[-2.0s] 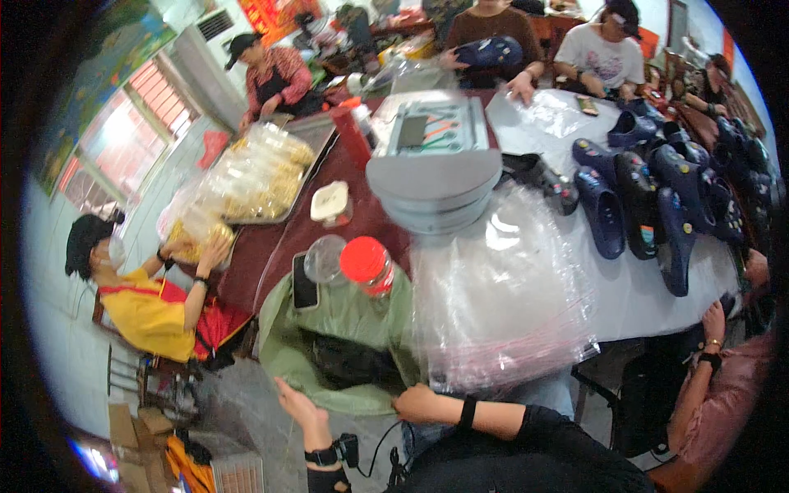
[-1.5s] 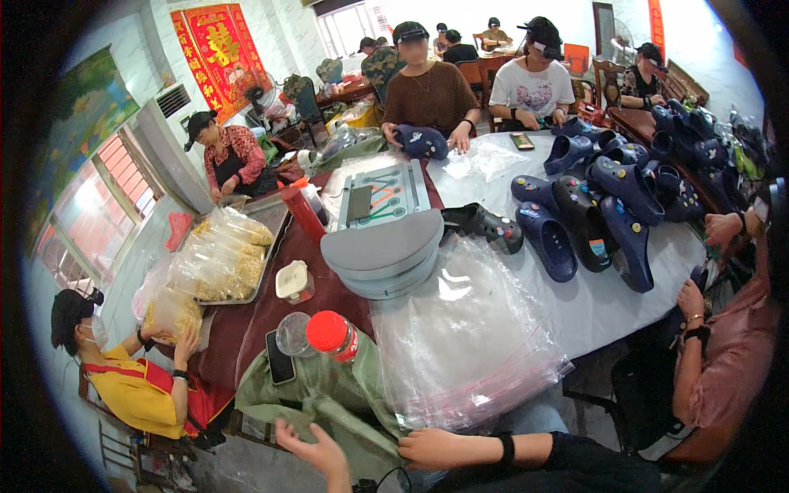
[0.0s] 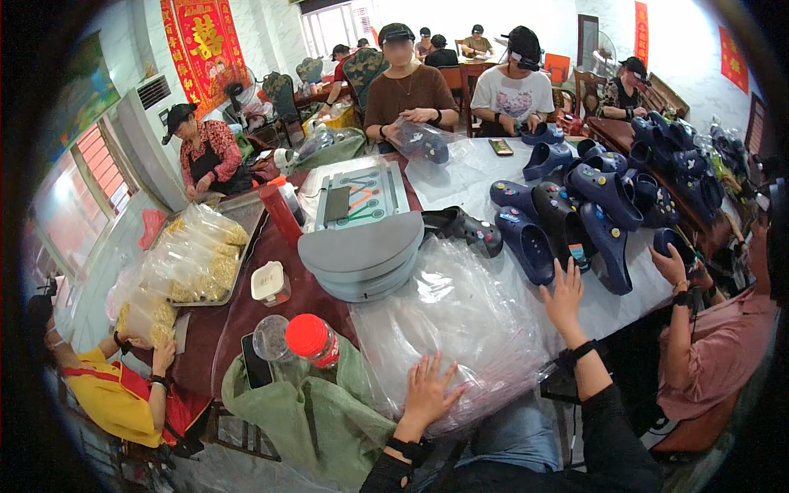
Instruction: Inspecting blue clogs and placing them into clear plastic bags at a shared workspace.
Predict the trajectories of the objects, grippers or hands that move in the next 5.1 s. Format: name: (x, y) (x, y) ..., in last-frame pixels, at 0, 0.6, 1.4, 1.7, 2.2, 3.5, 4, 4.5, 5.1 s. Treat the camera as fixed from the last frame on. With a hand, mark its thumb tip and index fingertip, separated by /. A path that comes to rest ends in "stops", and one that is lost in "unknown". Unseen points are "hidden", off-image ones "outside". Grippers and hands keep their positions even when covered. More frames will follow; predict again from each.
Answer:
navy clog with logo charm: (525, 245) (523, 245) (534, 275) (542, 280) (547, 325) (501, 400) (484, 416) (476, 399) (488, 395)
left hand: (464, 387)/(454, 363) (459, 388)/(450, 364) (456, 388)/(449, 364) (454, 386)/(450, 364) (450, 357)/(449, 344) (429, 336)/(418, 351) (435, 374)/(426, 357) (406, 349)/(417, 338) (454, 366)/(459, 342)
right hand: (542, 288)/(556, 261) (541, 290)/(548, 273) (536, 320)/(557, 311) (553, 325)/(565, 322) (602, 370)/(581, 368) (566, 436)/(555, 446) (556, 448)/(546, 457) (538, 437)/(522, 444) (524, 429)/(516, 442)

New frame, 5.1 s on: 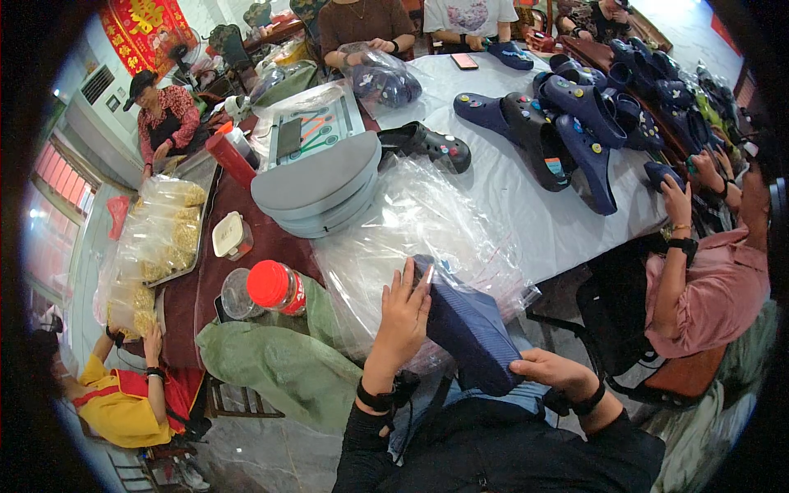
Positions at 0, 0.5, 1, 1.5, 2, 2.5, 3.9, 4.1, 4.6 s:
navy clog with logo charm: (466, 327) (444, 310) (435, 280) (447, 266) (473, 236) (441, 263) (437, 215) (445, 208) (437, 215)
clear plastic bag: (419, 259) (422, 262) (422, 259) (432, 257) (438, 232) (432, 243) (430, 251) (437, 244) (436, 250)
left hand: (426, 297)/(428, 269) (424, 312)/(433, 284) (430, 316)/(442, 291) (481, 339)/(498, 314) (502, 352)/(508, 313) (408, 283)/(390, 270) (455, 330)/(436, 296) (440, 320)/(435, 300) (430, 307)/(429, 297)
right hand: (509, 364)/(502, 377) (489, 343)/(466, 356) (459, 325)/(446, 336) (483, 338)/(474, 337) (495, 319)/(485, 320) (470, 327)/(460, 327) (459, 266)/(475, 250) (472, 268)/(489, 245) (586, 218)/(611, 203)

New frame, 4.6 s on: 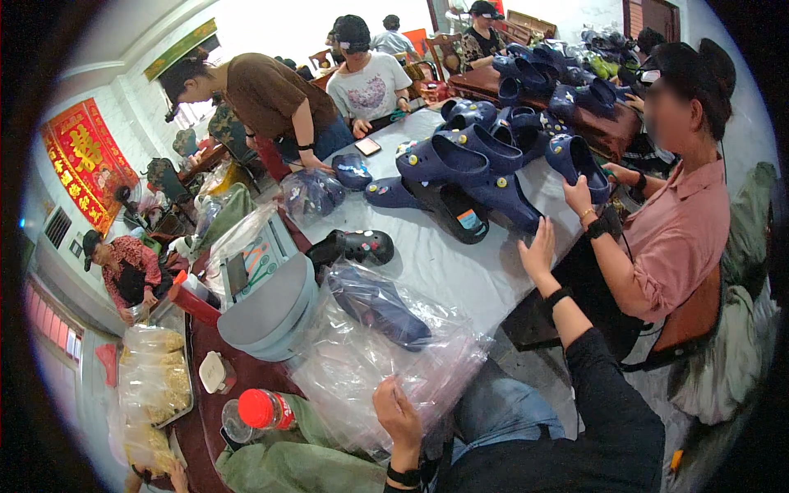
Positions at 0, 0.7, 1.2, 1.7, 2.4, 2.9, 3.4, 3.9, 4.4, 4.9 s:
navy clog with colorful charms: (507, 203) (507, 254) (480, 296) (453, 276) (450, 254) stops
navy clog with yellow charms: (444, 160) (444, 160) (444, 160) (444, 160) (455, 180) (457, 202) (494, 363) (455, 373) (467, 347) (444, 372)
clear plastic bag: (388, 339) (392, 345) (389, 346) (387, 347) (388, 349) (384, 349) (372, 344) (364, 348) (364, 350) (372, 355)
left hand: (399, 389)/(395, 381) (415, 391)/(409, 381) (414, 392)/(410, 382) (397, 397)/(394, 385) (415, 417)/(400, 406) (393, 404)/(377, 398) (395, 399)/(386, 385) (393, 397)/(379, 378) (396, 391)/(388, 390) (416, 399)/(411, 401)
right hand: (524, 245)/(541, 220) (511, 309)/(516, 298) (519, 339)/(520, 328) (487, 277)/(490, 268) (485, 197)/(488, 203) (487, 237)/(480, 224) (543, 356)/(521, 336) (518, 362)/(501, 341) (532, 348)/(520, 324) (508, 380)/(499, 357)

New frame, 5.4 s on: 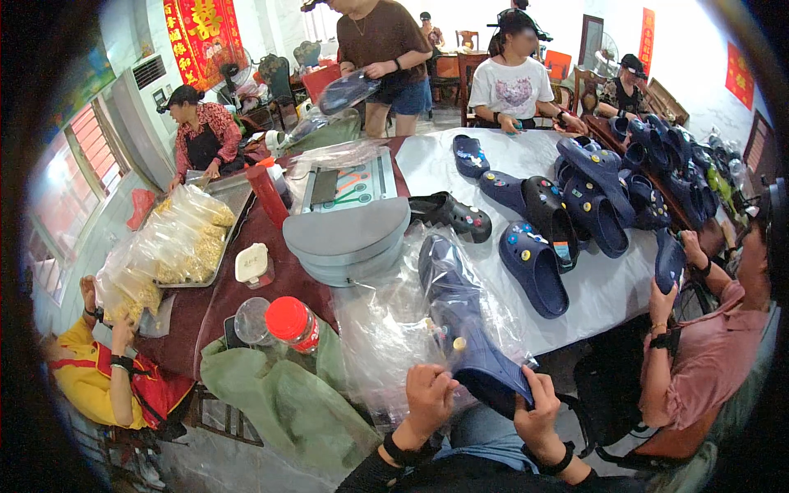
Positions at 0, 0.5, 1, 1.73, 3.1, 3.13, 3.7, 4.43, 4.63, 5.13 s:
navy clog with logo charm: (444, 274) (444, 274) (444, 274) (444, 274) (441, 300) (442, 300) (446, 300) stops
navy clog with yellow charms: (481, 351) (459, 309) (426, 319) (413, 304) stops
left hand: (458, 381)/(450, 381) (481, 396)/(471, 393) (456, 398)/(449, 398) (458, 403)/(452, 404) (428, 373)/(400, 359) (430, 374)/(404, 359) (434, 376)/(422, 365) (423, 375)/(413, 368) (424, 374)/(412, 369) (429, 376)/(419, 378)
right hand: (521, 397)/(525, 368) (487, 367)/(499, 338) (459, 394)/(450, 352) (452, 366)/(443, 335) (437, 376)/(450, 334) (436, 376)/(450, 333) (438, 376)/(451, 336) (440, 377)/(451, 336) (444, 374)/(457, 338) (440, 381)/(460, 341)

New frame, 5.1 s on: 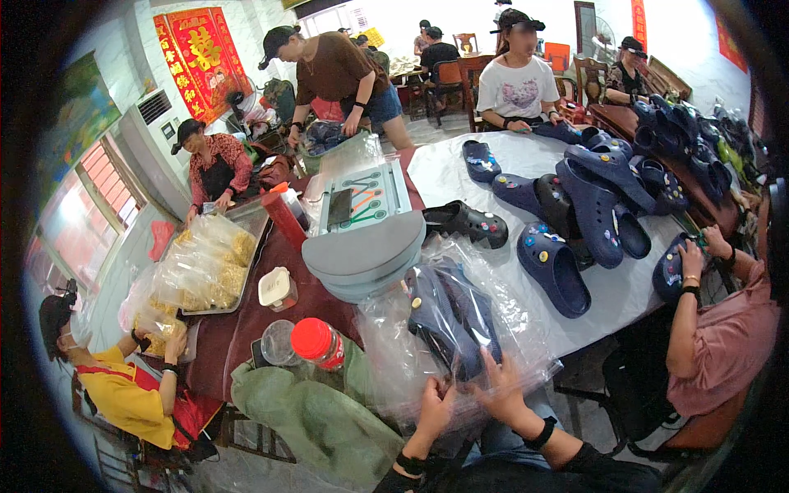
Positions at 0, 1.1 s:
left hand: (456, 385)/(446, 387) (466, 409)/(461, 395)
right hand: (467, 389)/(484, 348) (485, 386)/(468, 363)

